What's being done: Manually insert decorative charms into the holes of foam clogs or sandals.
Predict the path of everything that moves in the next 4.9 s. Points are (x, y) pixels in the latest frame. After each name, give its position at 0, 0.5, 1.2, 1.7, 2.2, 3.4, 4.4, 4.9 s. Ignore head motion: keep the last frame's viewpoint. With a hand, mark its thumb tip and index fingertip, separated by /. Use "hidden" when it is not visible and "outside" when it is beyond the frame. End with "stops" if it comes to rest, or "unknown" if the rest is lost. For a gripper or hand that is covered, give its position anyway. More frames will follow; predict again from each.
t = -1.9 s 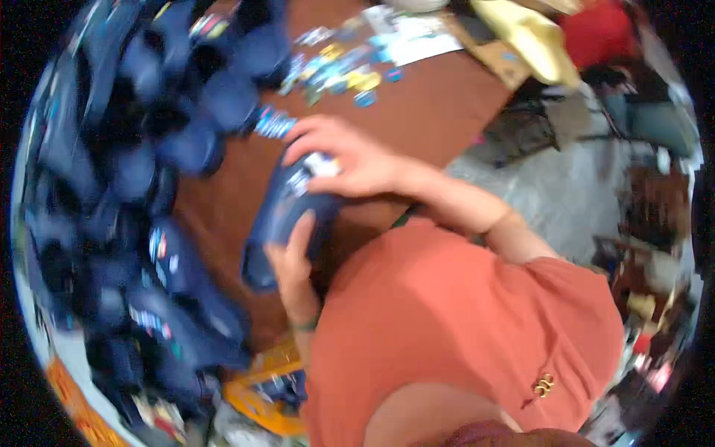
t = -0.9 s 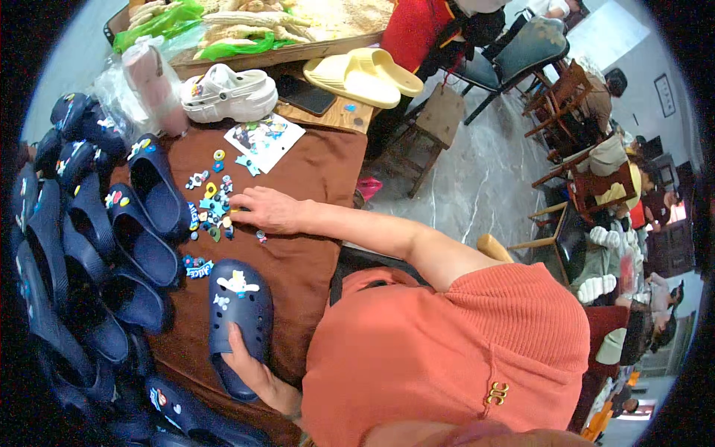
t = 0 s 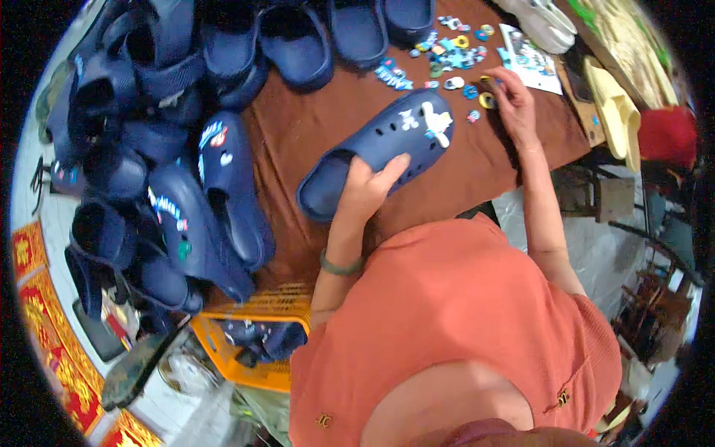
navy foam clog: (378, 151) (361, 155) (362, 153) (366, 146) (367, 134) (365, 133) (373, 131) (374, 131)
yellow oval charm: (485, 79) (394, 128) (381, 133) (374, 122) (347, 108) (363, 103) (356, 105) (354, 106)
small pink and blue lollipop charm: (474, 116) (474, 116) (474, 116) (474, 116) (474, 116) (410, 134) (413, 134) (405, 136)
left hand: (405, 157)/(400, 136) (412, 164)/(402, 133) (405, 156)/(398, 133) (394, 152)/(398, 140) (391, 160)/(379, 157) (396, 162)/(389, 154) (392, 161)/(382, 151) (389, 158)/(381, 152)
right hand: (491, 83)/(488, 73) (412, 128)/(403, 120) (410, 164)/(383, 136) (421, 152)/(401, 132) (493, 119)/(495, 106) (418, 135)/(415, 123) (414, 140)/(427, 127) (491, 112)/(503, 114)

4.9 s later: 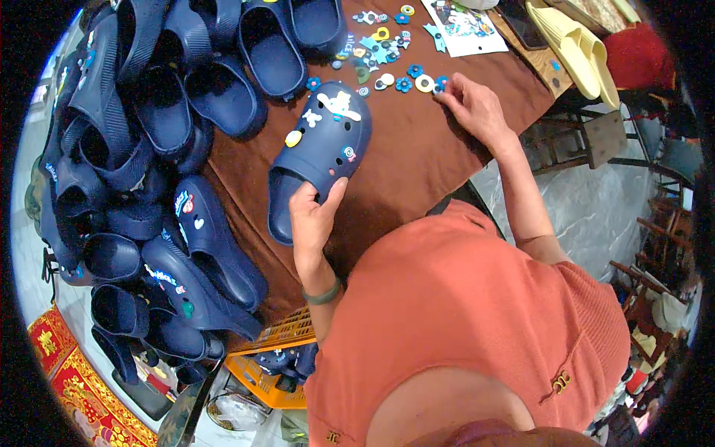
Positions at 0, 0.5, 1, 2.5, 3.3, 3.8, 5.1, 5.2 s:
navy foam clog: (321, 156) (320, 161) (317, 160) (307, 163) (317, 155) stops
blue flower charm: (441, 84) (437, 72) (397, 143) (328, 164) (332, 163) stops
left hand: (342, 178)/(334, 174) (342, 182)/(331, 178) (347, 178)/(338, 174) (342, 167)/(327, 187) (333, 164)/(322, 164) (339, 165)/(327, 161) (339, 167)/(333, 167) (338, 167)/(332, 167)
right hand: (438, 95)/(453, 93) (449, 77)/(444, 58) (408, 141)/(405, 131) (336, 164)/(339, 147) (391, 153)/(390, 150) (389, 153)/(389, 150) (376, 172)/(349, 151) (377, 172)/(349, 152)

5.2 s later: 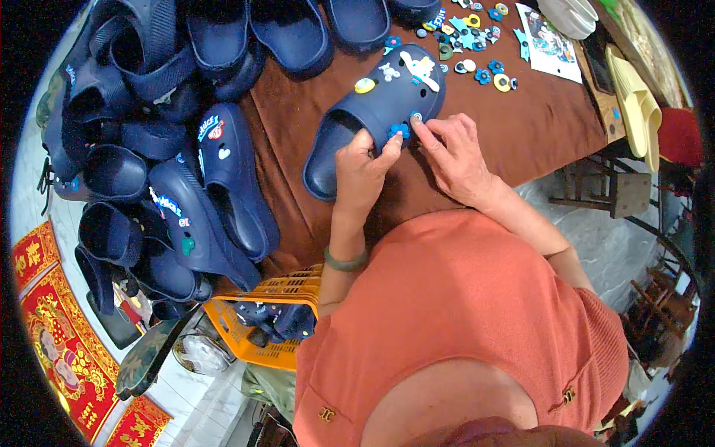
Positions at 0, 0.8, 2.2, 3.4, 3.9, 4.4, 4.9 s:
navy foam clog: (374, 116) (373, 117) (370, 114) (359, 111) stops
yellow oval charm: (364, 86) (362, 85) (355, 82) (348, 83) stops
small pink and blue lollipop charm: (417, 117) (414, 116) (409, 113) hidden hidden hidden (405, 109)
blue flower charm: (399, 132) (399, 127) (389, 123) (378, 115) (375, 114) (385, 116) (386, 83)
left hand: (398, 134)/(388, 132) (398, 131)/(390, 129) (395, 126)/(384, 128) (381, 123)/(384, 119) (386, 132)/(381, 126) (389, 128)/(380, 121) (382, 122)/(377, 123)
right hand: (432, 151)/(415, 122) (423, 145)/(415, 117) (412, 161)/(393, 125) (401, 126)/(395, 113) (388, 119)/(381, 99) (391, 121)/(386, 105) (390, 90)/(381, 76)

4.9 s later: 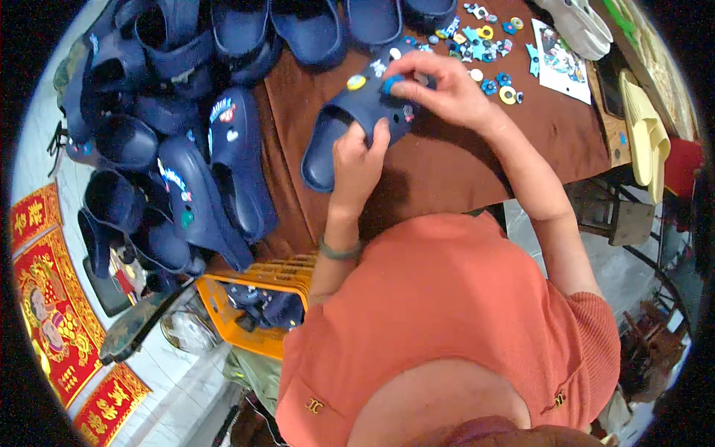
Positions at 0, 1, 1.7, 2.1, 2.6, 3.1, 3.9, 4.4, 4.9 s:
blue flower charm: (392, 85) (398, 85) (393, 124) (391, 119) (393, 123) (409, 128) (391, 124) stops
left hand: (385, 122)/(381, 122) (387, 128)/(378, 136) (383, 127)/(379, 134) (381, 125)/(380, 128) (383, 126)/(374, 138) (388, 135)/(385, 120) (389, 138)/(376, 143) (385, 126)/(371, 142) (395, 124)/(387, 123)
right hand: (394, 92)/(388, 78) (403, 86)/(400, 76) (397, 129)/(394, 114) (394, 123)/(400, 108) (397, 127)/(399, 111) (414, 131)/(413, 114) (394, 126)/(404, 101) (390, 120)/(401, 103) (445, 23)/(449, 26)

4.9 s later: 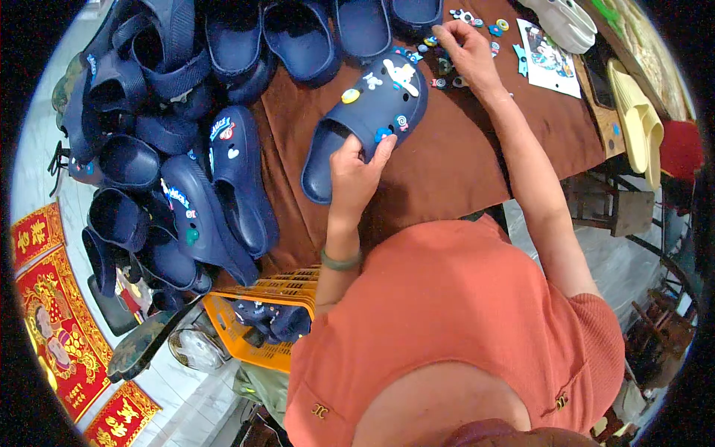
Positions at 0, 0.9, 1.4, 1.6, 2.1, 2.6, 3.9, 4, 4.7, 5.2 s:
navy foam clog: (364, 121) (368, 123) outside outside outside stops
navy foam clog: (117, 219) (117, 219) (117, 219) (117, 219) (117, 219) (117, 219) (120, 221) (119, 225) (337, 138) (347, 123)
yellow oval charm: (350, 96) (351, 100) outside hidden hidden hidden hidden hidden hidden hidden
small pink and blue lollipop charm: (401, 123) (400, 128) outside hidden hidden hidden hidden hidden hidden hidden
blue flower charm: (383, 135) (378, 140) outside hidden hidden hidden hidden hidden hidden hidden
round blue charm: hidden hidden hidden hidden hidden hidden hidden hidden (310, 121) (336, 98)
small gray figure charm: hidden hidden hidden hidden hidden hidden hidden hidden (339, 92) (364, 76)
left hand: (390, 135)/(382, 134) (384, 145)/(382, 135) outside outside (356, 29)/(322, 5) (226, 203)/(178, 205) (117, 235)/(119, 230) (120, 244)/(119, 244) (286, 184)/(291, 148) (334, 158)/(344, 153)
right hand: (432, 31)/(436, 34) (411, 64)/(413, 60) (407, 67)/(412, 63) (402, 70)/(407, 63) (405, 66)/(409, 59) (413, 63)/(419, 58) (416, 62)/(423, 61) (412, 70)/(418, 65) (404, 74)/(396, 55) (421, 45)/(416, 37)

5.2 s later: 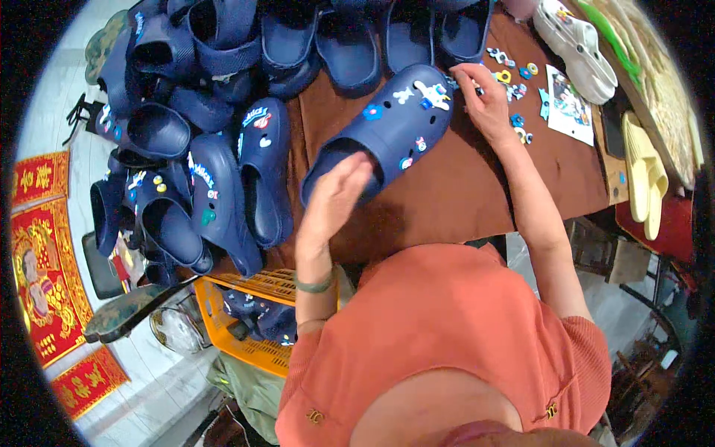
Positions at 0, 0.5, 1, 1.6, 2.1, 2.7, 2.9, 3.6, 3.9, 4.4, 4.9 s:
navy foam clog: (380, 136) (391, 167) (381, 167) (379, 166) (385, 165) (388, 168) (389, 169) (376, 154) stops
left hand: (362, 167)/(371, 164) (419, 184)/(421, 175) (420, 188)/(423, 186) (422, 182)/(420, 186) (420, 182)/(417, 184) (419, 183)/(416, 181) (418, 186)/(422, 179) (407, 171)/(402, 175) (404, 165)/(399, 178) stops
right hand: (457, 77)/(454, 69) (409, 158)/(395, 126) (400, 150)/(406, 141) (398, 150)/(397, 137) (406, 142)/(414, 131) (416, 124)/(421, 117) (422, 110)/(431, 109) (434, 126)/(427, 95) (423, 117)/(425, 88) (422, 106)/(435, 86) (414, 109)/(440, 94)

